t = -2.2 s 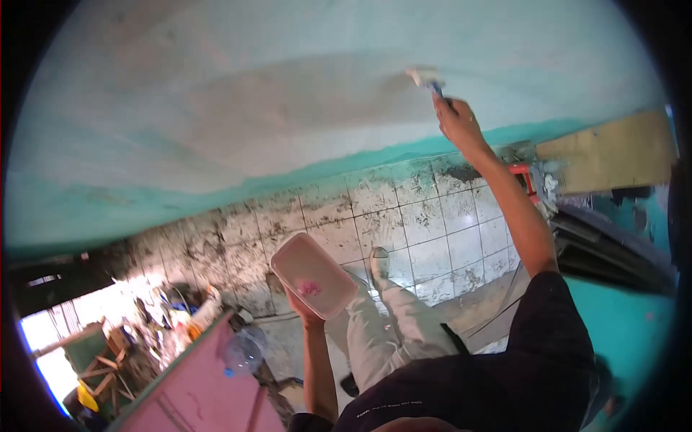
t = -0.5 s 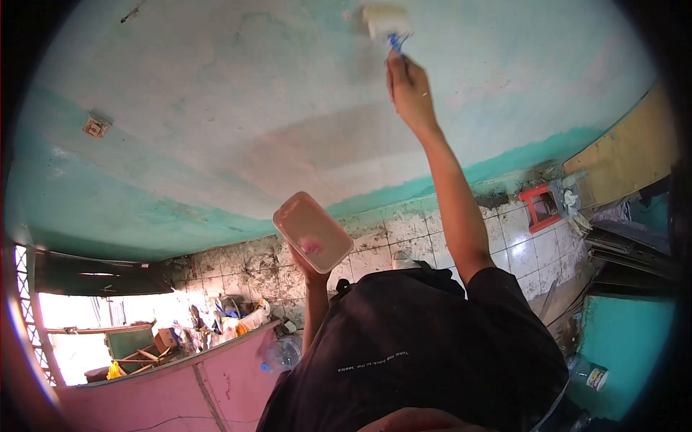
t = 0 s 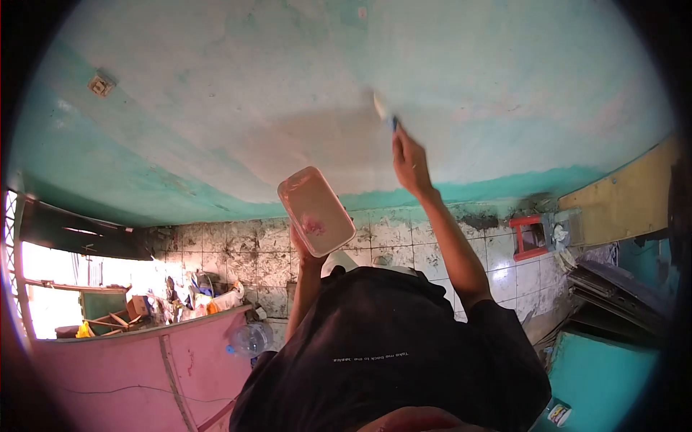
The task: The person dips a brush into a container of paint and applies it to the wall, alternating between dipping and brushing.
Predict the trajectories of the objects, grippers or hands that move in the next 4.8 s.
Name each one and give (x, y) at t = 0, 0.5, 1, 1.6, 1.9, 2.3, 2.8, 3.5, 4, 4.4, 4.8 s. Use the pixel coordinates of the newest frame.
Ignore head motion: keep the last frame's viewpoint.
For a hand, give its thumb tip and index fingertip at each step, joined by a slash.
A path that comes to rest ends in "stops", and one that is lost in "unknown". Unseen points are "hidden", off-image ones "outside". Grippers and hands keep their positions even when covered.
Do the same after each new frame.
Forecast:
blue-handled paintbrush: (388, 116) (387, 138) (383, 63) (389, 10) (381, 152) (422, 39) (388, 137) (311, 176) (271, 232) (254, 235) (240, 244)
rectangular plastic paint container: (316, 212) (320, 204) (277, 215) (284, 200) (290, 196) (311, 199) (305, 208) (274, 224) (286, 235) (266, 242) (268, 247)
left hand: (294, 214)/(314, 200) (294, 207)/(308, 206) (252, 210)/(260, 227) (261, 192)/(273, 199) (269, 194)/(281, 195) (283, 198)/(302, 192) (280, 206)/(295, 205) (261, 217)/(290, 202) (254, 223)/(273, 232) (240, 231)/(258, 240) (239, 239)/(256, 233)
right hand: (395, 138)/(396, 119) (385, 154)/(386, 137) (381, 85)/(385, 63) (388, 31)/(394, 11) (390, 158)/(391, 146) (415, 54)/(415, 33) (393, 142)/(392, 135) (322, 190)/(318, 173) (286, 240)/(276, 228) (263, 244)/(261, 237) (249, 255)/(251, 248)

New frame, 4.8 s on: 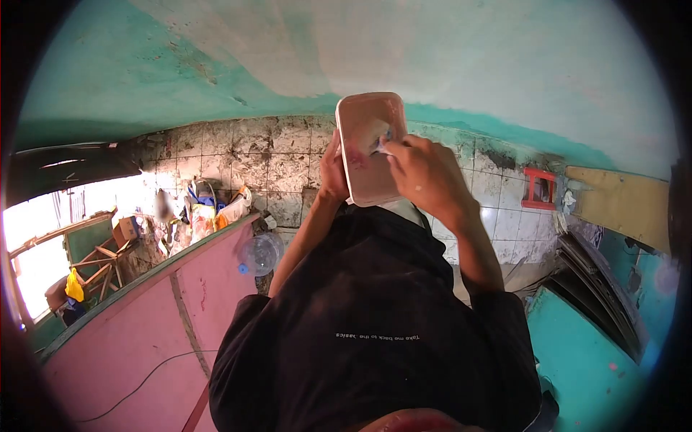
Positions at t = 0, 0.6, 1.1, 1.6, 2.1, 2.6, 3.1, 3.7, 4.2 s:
blue-handled paintbrush: (379, 143) (373, 154) (437, 130) hidden hidden (522, 61) (517, 67) (533, 47) hidden
rectangular plastic paint container: (372, 149) (357, 148) (363, 133) (399, 103) (412, 112) (418, 113) (430, 107) (443, 106) (431, 111)
left hand: (328, 135)/(356, 129) (312, 134)/(341, 118) (332, 122)/(352, 110) (366, 85)/(391, 79) (385, 91)/(402, 89) (385, 96)/(413, 91) (410, 93)/(424, 84) (420, 92)/(433, 84) (401, 96)/(426, 90)
right hand: (399, 161)/(395, 151) (391, 167)/(391, 157) (453, 149)/(441, 144) unknown

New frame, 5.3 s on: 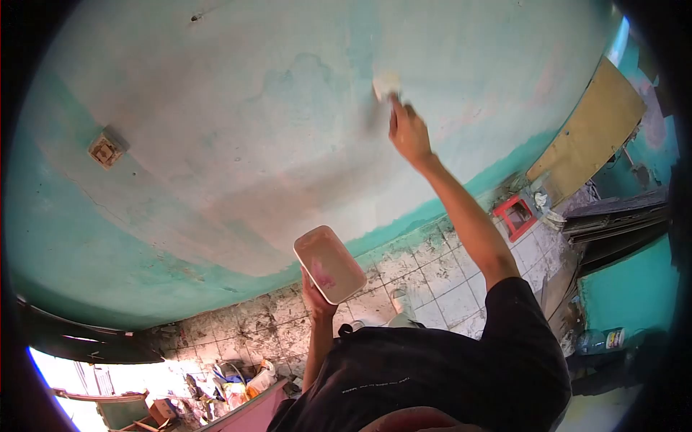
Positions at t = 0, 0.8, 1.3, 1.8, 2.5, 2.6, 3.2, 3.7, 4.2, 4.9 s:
blue-handled paintbrush: (390, 94) (384, 173) (407, 14) (407, 60) (404, 91) (408, 64) (401, 82) (394, 173) (396, 182) (421, 210)
rectangular plastic paint container: (330, 265) (328, 262) (341, 244) (346, 241) (335, 238) (336, 238) (333, 246) (342, 243) (365, 234) (416, 228)
left hand: (301, 267)/(318, 251) (301, 264)/(319, 252) (317, 246)/(330, 233) (318, 239)/(336, 226) (313, 237)/(324, 224) (313, 237)/(326, 223) (311, 244)/(325, 232) (324, 243)/(336, 229) (345, 232)/(359, 217) (385, 222)/(400, 219)
right hand: (395, 114)/(392, 97) (390, 183)/(389, 177) (413, 31)/(412, 22) (417, 66)/(416, 59) (412, 105)/(409, 98) (408, 84)/(405, 72) (404, 93)/(403, 91) (398, 178)/(398, 175) (401, 186)/(397, 179) (433, 213)/(424, 208)

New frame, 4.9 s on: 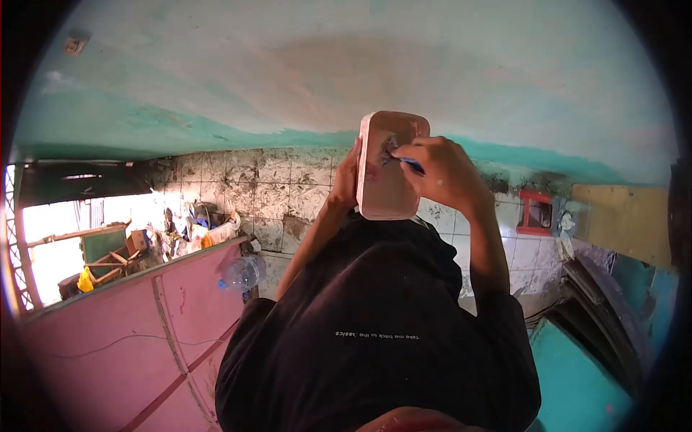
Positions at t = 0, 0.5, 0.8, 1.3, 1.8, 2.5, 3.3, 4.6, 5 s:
blue-handled paintbrush: (393, 152) (401, 174) (393, 180) (394, 182) (379, 167) (382, 164) (454, 28) hidden hidden
rectangular plastic paint container: (393, 165) (389, 171) (382, 184) (384, 184) (378, 170) (351, 160) (293, 162) (273, 158) (277, 149)
left hand: (355, 139)/(381, 143) (357, 148)/(382, 143) (352, 158)/(373, 160) (361, 151)/(383, 156) (355, 145)/(376, 145) (329, 155)/(346, 141) (272, 148)/(280, 158) (250, 146)/(271, 145) (253, 132)/(277, 131)
right hand: (408, 166)/(399, 152) (418, 190)/(410, 173) (406, 194)/(400, 179) (411, 193)/(405, 182) (393, 183)/(387, 173) (397, 180)/(395, 146) (449, 66)/(482, 32) unknown

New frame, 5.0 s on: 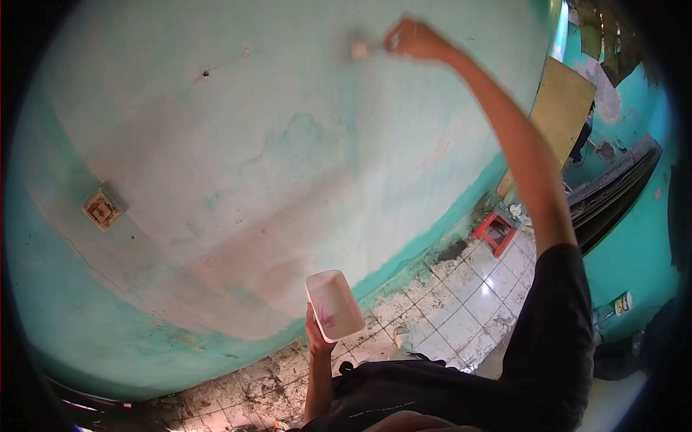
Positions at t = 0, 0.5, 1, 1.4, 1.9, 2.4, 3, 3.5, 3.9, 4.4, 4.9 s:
blue-handled paintbrush: (371, 49) (387, 146) (388, 158) (389, 167) (376, 59) (385, 33) (396, 177) outside (380, 164) (381, 187) (381, 206)
rectangular plastic paint container: (335, 306) (325, 303) (340, 293) (337, 295) (350, 283) (349, 277) (351, 280) (346, 295) (343, 314) (347, 294) (347, 298)
left hand: (309, 303)/(327, 294) (301, 303)/(316, 292) (313, 290)/(332, 281) (311, 294)/(329, 283) (324, 283)/(339, 273) (324, 277)/(338, 266) (327, 278)/(343, 268) (317, 309)/(332, 301) (316, 310)/(331, 306) (324, 292)/(339, 284) (323, 298)/(335, 285)
right hand: (388, 51)/(387, 48) (398, 139)/(393, 129) outside (396, 169)/(397, 163) (382, 79)/(380, 63) (402, 35)/(402, 34) (404, 174)/(397, 166) outside (386, 174)/(383, 164) (404, 32)/(402, 25) (390, 206)/(387, 201)

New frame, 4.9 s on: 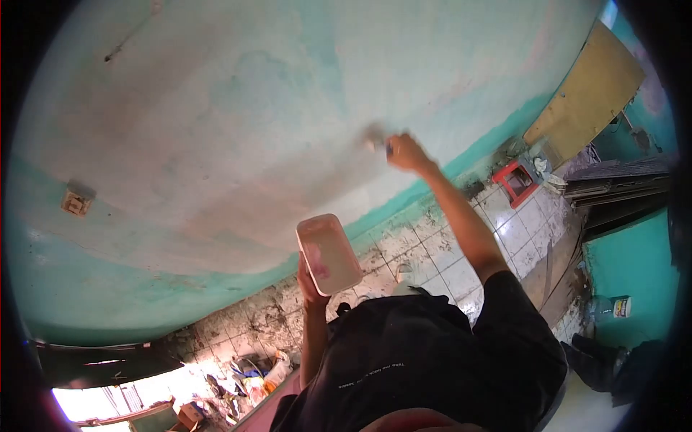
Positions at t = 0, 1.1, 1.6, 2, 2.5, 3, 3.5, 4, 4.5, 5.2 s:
blue-handled paintbrush: (381, 146) (421, 200) (424, 207) (426, 215) (423, 220) (430, 204) (431, 195) (430, 214) (425, 227) (351, 242)
rectangular plastic paint container: (329, 255) (396, 212) (405, 208) (414, 208) (419, 205) (413, 205) (409, 202) (416, 210) (416, 219) (327, 284)
left hand: (302, 253)/(317, 239) (361, 206)/(378, 193) (376, 202)/(394, 190) (391, 204)/(403, 191) (397, 201)/(404, 187) (382, 201)/(398, 190) (379, 197)/(395, 186) (384, 203)/(398, 193) (397, 210)/(400, 199) (311, 290)/(326, 270)
right hand: (391, 147)/(388, 141) (442, 200)/(425, 195) (443, 206)/(430, 209) (444, 210)/(431, 213) (445, 220)/(432, 221) (449, 206)/(439, 200) (441, 199)/(443, 196) (437, 213)/(440, 209) (433, 227)/(436, 224) (366, 249)/(367, 252)

